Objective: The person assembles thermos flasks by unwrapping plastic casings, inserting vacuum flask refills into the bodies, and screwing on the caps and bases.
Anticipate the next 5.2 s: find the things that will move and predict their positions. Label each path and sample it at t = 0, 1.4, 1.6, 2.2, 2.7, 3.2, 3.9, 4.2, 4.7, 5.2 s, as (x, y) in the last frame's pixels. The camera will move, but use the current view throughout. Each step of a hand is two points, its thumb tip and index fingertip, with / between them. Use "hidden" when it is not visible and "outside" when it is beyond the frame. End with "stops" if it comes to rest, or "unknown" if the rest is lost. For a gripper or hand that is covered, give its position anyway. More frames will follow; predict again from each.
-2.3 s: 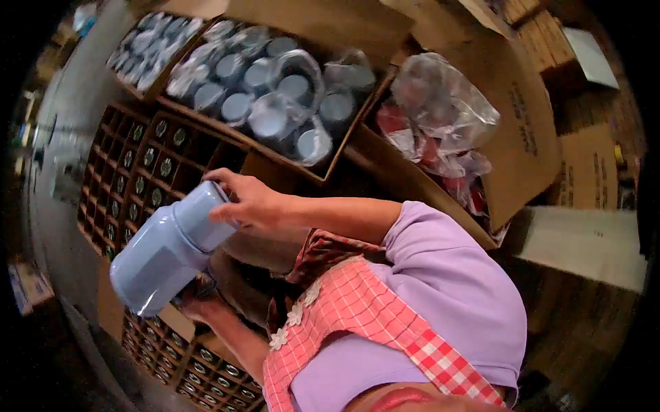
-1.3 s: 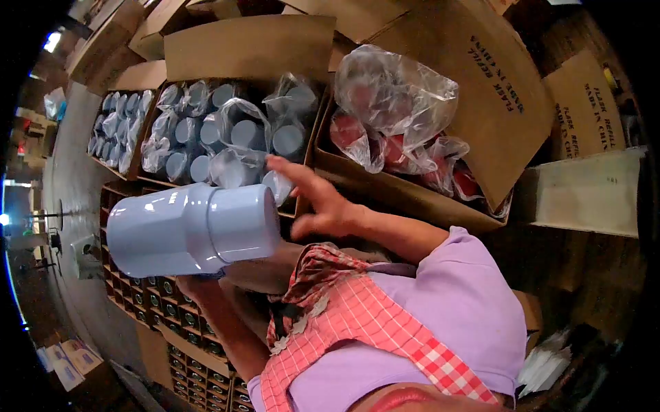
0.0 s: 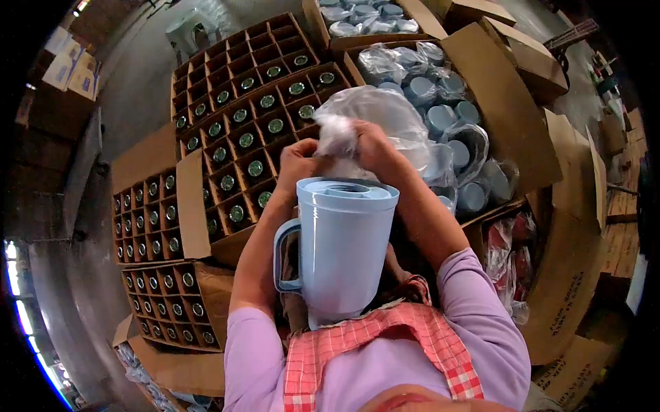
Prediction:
light blue thermos flask: (343, 247) (346, 232) (347, 226) (501, 136) (480, 148) stops
clear plastic bag: (369, 124) (351, 207) (344, 208) (513, 134) (486, 142) (484, 149) stops
light blue thermos body with handle: (408, 128) (408, 128) (408, 128) (408, 128) (408, 128) (403, 112) (324, 221) (310, 273) (323, 264) (316, 271)
clear plastic bag: (408, 131) (408, 131) (408, 131) (408, 131) (408, 131) (404, 110) (327, 241) (314, 254) (388, 174) (433, 163)
round light blue thermos base: hidden hidden hidden hidden hidden hidden hidden hidden (339, 219) (319, 214)
left hand: (327, 159)/(325, 146) (331, 343)/(335, 334) (325, 344)/(330, 333) (317, 268)/(319, 255) (318, 252)/(320, 240) (303, 248)/(306, 238) (295, 222)/(319, 210) (254, 234)/(276, 212) (284, 290)/(277, 273) (303, 318)/(265, 276)
right hand: (344, 123)/(332, 126) (343, 299)/(324, 293) (317, 285)/(314, 278) (505, 159)/(505, 158) (463, 150)/(466, 140) (421, 113)/(418, 114) (408, 287)/(400, 265) (355, 208)/(349, 193) (400, 193)/(400, 180) (328, 230)/(326, 210)

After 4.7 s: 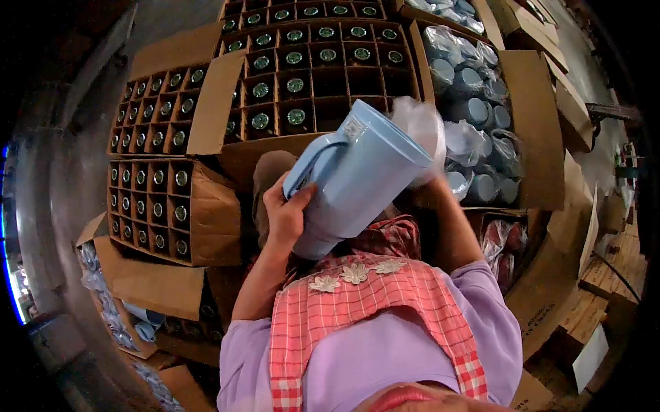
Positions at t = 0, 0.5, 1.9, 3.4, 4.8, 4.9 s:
light blue thermos body with handle: (356, 177) (354, 177) (254, 114) (221, 142) (324, 152) (334, 146)
clear plastic bag: (421, 134) (463, 142) stops
light blue cup cap: (312, 245) (316, 253) (330, 218) stops
round light blue thermos base: (394, 134) (387, 116) (301, 89) hidden (351, 79) (351, 79)
silver glass vacuum refill: (295, 85) (295, 85) hidden (315, 98) (285, 144) (284, 147)
left hand: (312, 189)/(309, 170) (324, 223)/(294, 170) (194, 159)/(193, 147) (163, 171)/(178, 156) (249, 163)/(235, 133) (284, 179)/(240, 119)
right hand: (431, 150)/(434, 139) (392, 132)/(391, 117) (319, 67)/(308, 68) (327, 25)/(293, 16) (395, 157)/(388, 133) (411, 153)/(392, 140)

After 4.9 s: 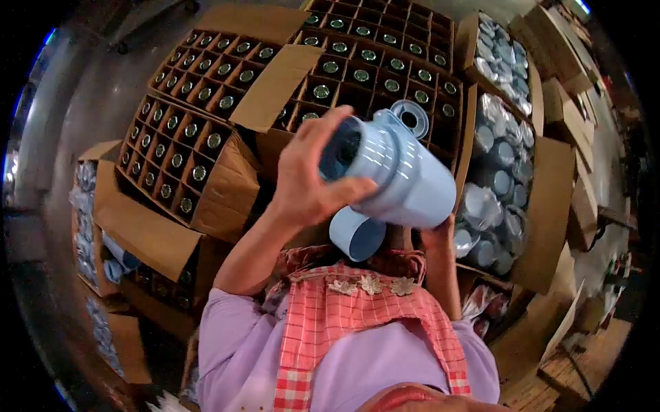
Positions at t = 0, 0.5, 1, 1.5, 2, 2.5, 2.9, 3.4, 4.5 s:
light blue thermos body with handle: (392, 170) (423, 182) (422, 177) (404, 165) (353, 169) (325, 170) (291, 151) (311, 156) (353, 146)
round light blue thermos base: (409, 118) (409, 118) (409, 118) (409, 118) (409, 118) (409, 118) (411, 117) (401, 97) (429, 121)
silver glass vacuum refill: (342, 152) (411, 181) (407, 177) (366, 150) (360, 161) (355, 170) (310, 138) (342, 141) hidden
left hand: (365, 180)/(344, 113) (419, 213)/(385, 109) (414, 207)/(377, 106) (382, 181)/(345, 103) (269, 172)/(278, 151) (264, 170)/(270, 162) (267, 152)/(273, 146) (276, 148)/(283, 140) (283, 157)/(290, 143)
right hand: (445, 200)/(430, 183) (456, 193)/(437, 167) (453, 192)/(434, 167) (451, 185)/(434, 167) (406, 180)/(406, 150) (376, 199)/(380, 148) (403, 136)/(411, 121) (419, 136)/(414, 115) (437, 141)/(432, 133)

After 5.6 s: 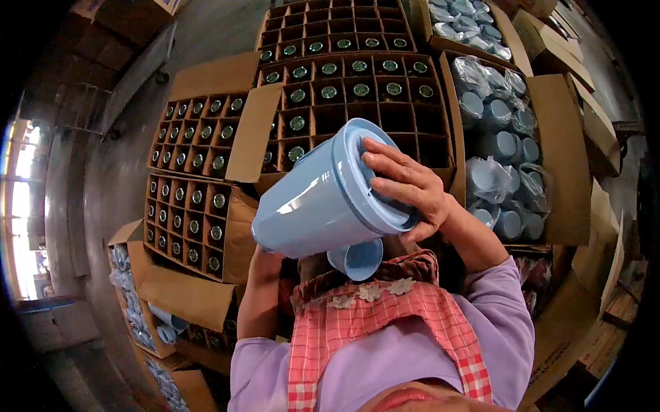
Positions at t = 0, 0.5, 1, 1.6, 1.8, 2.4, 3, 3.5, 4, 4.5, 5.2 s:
light blue thermos body with handle: (315, 201) (325, 188) (326, 186) (323, 205) (328, 202) (334, 196) (339, 204) (308, 198) (263, 162) (334, 143) (342, 144)
round light blue thermos base: (378, 175) (388, 142) (390, 153) (394, 178) (398, 175) (394, 168) (405, 143) (409, 146) (400, 176) (384, 201) (385, 202)
silver glass vacuum refill: hidden hidden hidden hidden hidden hidden hidden hidden (267, 121) (349, 98) (359, 91)
left hand: (273, 204)/(286, 185) (272, 209)/(272, 195) (275, 199)/(282, 189) (282, 219)/(289, 208) (283, 218)/(290, 208) (284, 213)/(292, 202) (286, 217)/(279, 203) (256, 215)/(261, 204) (274, 200)/(283, 190) (317, 167)/(334, 160) (327, 172)/(342, 164)
right hand: (408, 238)/(374, 177) (410, 176)/(387, 134) (409, 213)/(397, 147) (424, 233)/(404, 177) (422, 227)/(407, 174) (410, 217)/(399, 165) (412, 150)/(396, 151) (448, 134)/(433, 138) (427, 155)/(411, 148) (412, 197)/(410, 169) (380, 204)/(375, 185)

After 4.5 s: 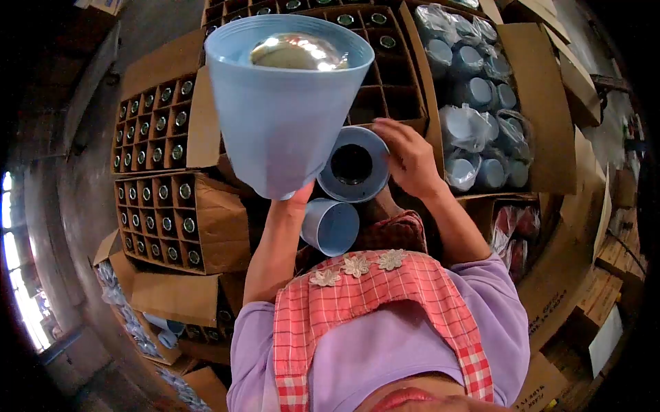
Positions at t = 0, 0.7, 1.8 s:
light blue thermos body with handle: (286, 108) (297, 108) (263, 131)
round light blue thermos base: (353, 164) (354, 164) (389, 89)
silver glass vacuum refill: (297, 55) (309, 47) (275, 88)
left hand: (271, 138)/(289, 127) (285, 141)/(300, 130) (240, 163)/(251, 142)
right hand: (384, 156)/(378, 125) (349, 167)/(341, 147) (388, 97)/(395, 71)

